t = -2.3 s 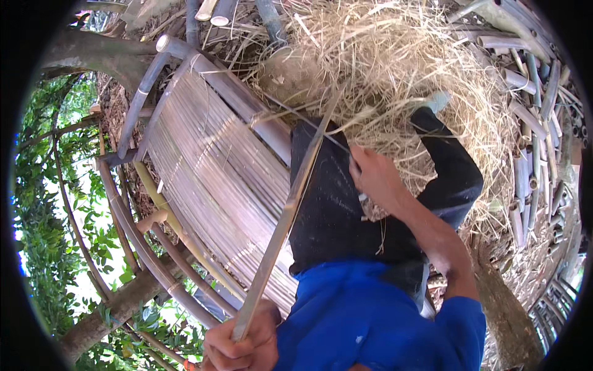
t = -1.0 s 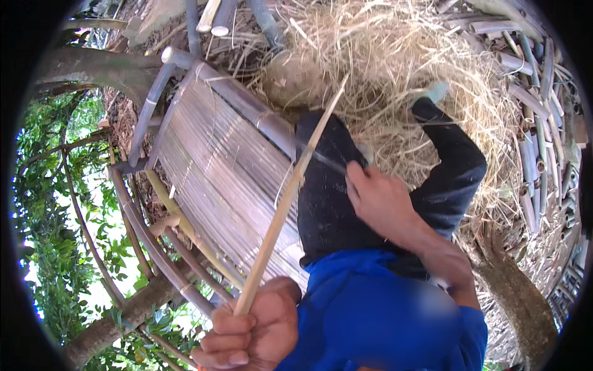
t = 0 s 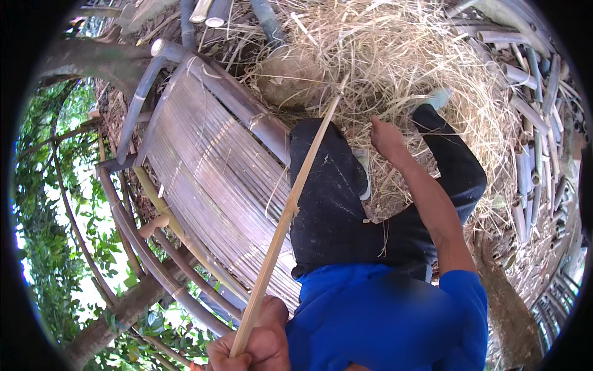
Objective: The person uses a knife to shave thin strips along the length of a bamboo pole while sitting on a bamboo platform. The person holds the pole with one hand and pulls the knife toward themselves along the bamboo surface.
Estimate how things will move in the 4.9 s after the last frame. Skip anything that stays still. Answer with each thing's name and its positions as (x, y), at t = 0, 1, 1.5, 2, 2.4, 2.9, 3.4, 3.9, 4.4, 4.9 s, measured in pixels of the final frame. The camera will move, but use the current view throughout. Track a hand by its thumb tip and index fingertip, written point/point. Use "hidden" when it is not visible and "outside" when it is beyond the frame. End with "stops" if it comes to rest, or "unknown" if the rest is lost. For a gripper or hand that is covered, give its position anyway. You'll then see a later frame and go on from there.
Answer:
long knife with black handle: (357, 105) (268, 277) (336, 162) (322, 194) (305, 134) (353, 94) (329, 103) (287, 105) (240, 135) (310, 87)
thin bamboo strip: (290, 209) (297, 248) (295, 237) (295, 219) (292, 208) (289, 168) (242, 141) (198, 141) (216, 138) (239, 98)
left hand: outside outside outside outside outside (174, 359)/(183, 322) (90, 323)/(104, 278) (77, 326)/(100, 286) (82, 333)/(105, 289) (107, 259)/(142, 191)
right hand: (372, 131)/(374, 124) (338, 277)/(338, 275) (374, 198)/(378, 190) (354, 205)/(360, 203) (352, 167)/(354, 157) (364, 117)/(369, 109) (357, 131)/(366, 115) (313, 132)/(322, 115) (294, 147)/(298, 131) (324, 107)/(333, 93)

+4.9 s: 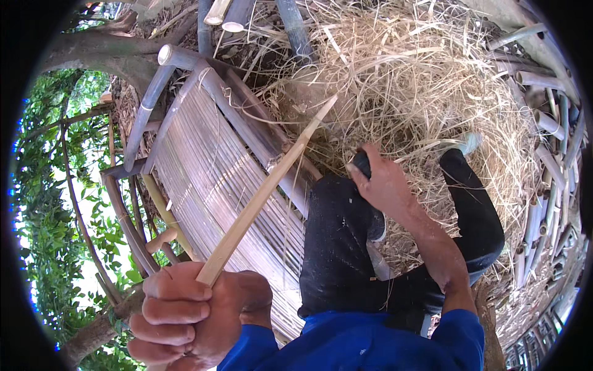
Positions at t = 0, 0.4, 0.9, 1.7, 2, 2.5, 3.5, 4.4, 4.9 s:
long knife with black handle: (341, 139) (304, 142) (300, 147) (340, 132) (256, 226) (321, 127) (244, 218) (286, 152) (350, 113)
thin bamboo strip: (259, 198) (263, 196) (266, 188) (263, 186) (267, 195) (274, 185) (252, 194) (248, 187) (240, 187)
left hand: outside/(181, 351) outside/(182, 355) outside/(184, 353) outside/(163, 343) outside/(192, 351) outside/(183, 355) (149, 365)/(164, 337) (137, 349)/(160, 329) (122, 344)/(133, 324)
right hand: (354, 167)/(366, 151) (329, 185)/(344, 168) (339, 167)/(351, 154) (344, 159)/(354, 142) (321, 225)/(327, 197) (343, 158)/(354, 150) (306, 226)/(310, 199) (328, 170)/(337, 158) (361, 136)/(370, 130)

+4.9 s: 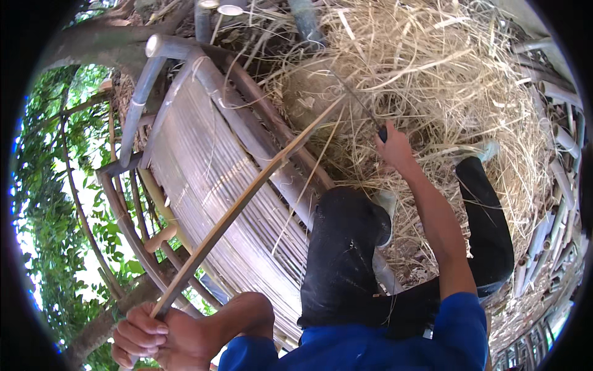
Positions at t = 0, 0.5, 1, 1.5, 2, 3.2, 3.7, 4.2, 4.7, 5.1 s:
long knife with black handle: (365, 109) (248, 235) (305, 154) (324, 138) (367, 103) (551, 166) (464, 137) (439, 128) (432, 127) (423, 130)
thin bamboo strip: (235, 210) (251, 239) (246, 237) (253, 213) (234, 207) (250, 266) (216, 311) (220, 280) hidden hidden
left hand: outside/(137, 367) outside outside outside (133, 364)/(151, 354) (237, 296)/(233, 285) (225, 318)/(220, 311) (221, 279)/(218, 273) (216, 270)/(214, 265) (207, 262)/(205, 257)
right hand: (376, 136)/(386, 129) (318, 245)/(331, 220) (333, 207)/(345, 187) (355, 163)/(367, 153) (379, 129)/(390, 121) (507, 165)/(511, 160) (435, 177)/(445, 171) (412, 186)/(422, 181) (410, 185)/(417, 179) (407, 184)/(415, 178)

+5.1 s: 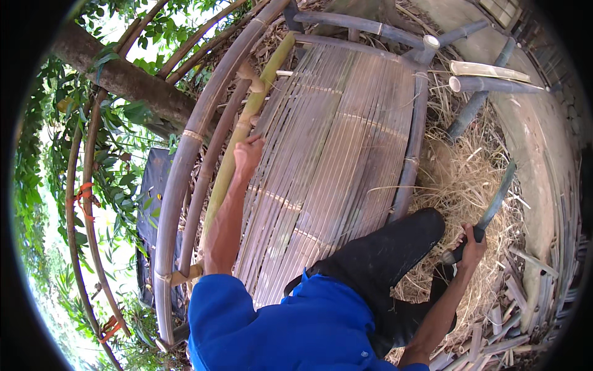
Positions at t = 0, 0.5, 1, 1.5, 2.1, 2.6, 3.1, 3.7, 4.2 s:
long knife with black handle: (493, 208) (490, 217) (486, 217) (490, 234) (488, 261) (474, 229) (448, 216) (455, 200) (451, 176)
thin bamboo strip: hidden hidden (218, 199) (265, 117) hidden (561, 133) (486, 191) (499, 195) (468, 182)
left hand: (262, 140)/(258, 136) (241, 157)/(232, 151) (222, 189)/(221, 198) (262, 111)/(266, 117) unknown
right hand: (470, 223)/(470, 226) (468, 229)/(467, 231) (465, 232)/(464, 233) (467, 245)/(469, 246) (471, 269)/(471, 271) (451, 256)/(462, 251) (432, 251)/(440, 244) (448, 216)/(457, 214) (440, 208)/(451, 207)

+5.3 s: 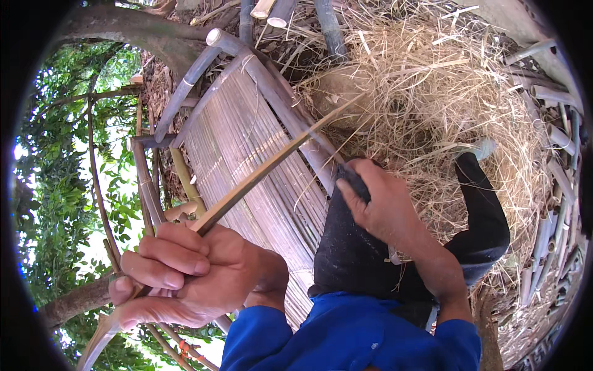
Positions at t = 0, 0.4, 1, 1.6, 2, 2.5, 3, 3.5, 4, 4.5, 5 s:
long knife with black handle: (324, 144) (278, 173) (321, 143) (329, 129) (337, 126) (397, 133) (318, 142) (291, 135) (293, 147) (297, 153) (371, 114)
thin bamboo strip: (232, 198) (245, 201) (240, 186) (247, 170) (250, 165) (244, 167) (249, 187) (246, 191) (256, 180) (255, 170) (256, 165)
left hand: (128, 329)/(133, 285) (135, 334)/(151, 294) (123, 311)/(148, 281) (110, 293)/(129, 272) (104, 279)/(123, 267) (101, 266)/(116, 261) (148, 334)/(165, 298) (152, 329)/(169, 293) (141, 318)/(164, 288) (126, 300)/(156, 281) (109, 282)/(138, 267)
right hand: (344, 185)/(353, 167) (323, 211)/(326, 194) (342, 177)/(342, 162) (342, 161)/(347, 150) (356, 148)/(361, 142) (397, 150)/(401, 141) (345, 175)/(355, 163) (336, 184)/(341, 172) (345, 167)/(351, 159) (342, 169)/(344, 158) (386, 138)/(386, 129)

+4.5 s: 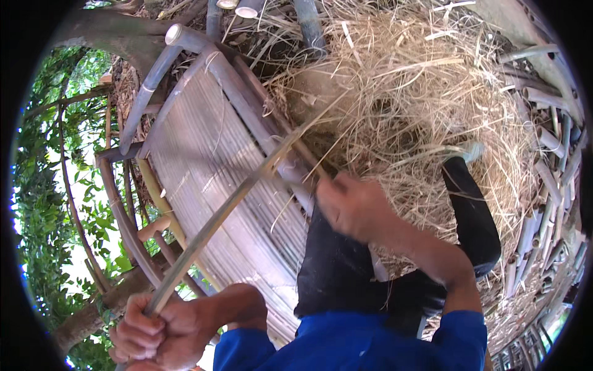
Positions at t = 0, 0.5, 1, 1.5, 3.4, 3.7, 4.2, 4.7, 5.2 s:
long knife with black handle: (269, 178) (352, 117) (349, 150) (251, 203) (250, 208) (312, 135) (379, 123) (436, 112) (514, 173)
thin bamboo strip: (221, 214) (222, 198) (198, 235) (193, 258) (225, 253) (234, 223) (235, 197) outside (412, 67)
left hand: outside/(146, 360) (105, 360)/(125, 345) outside/(84, 356) outside/(97, 366) outside outside outside/(123, 357) (279, 41)/(270, 11) (341, 239)/(350, 210)
right hand: (323, 195)/(325, 183) (368, 143)/(369, 134) (351, 170)/(358, 160) (319, 219)/(319, 207) (325, 222)/(326, 208) (348, 167)/(353, 160) (378, 142)/(382, 134) (439, 157)/(448, 155) (498, 216)/(490, 210)

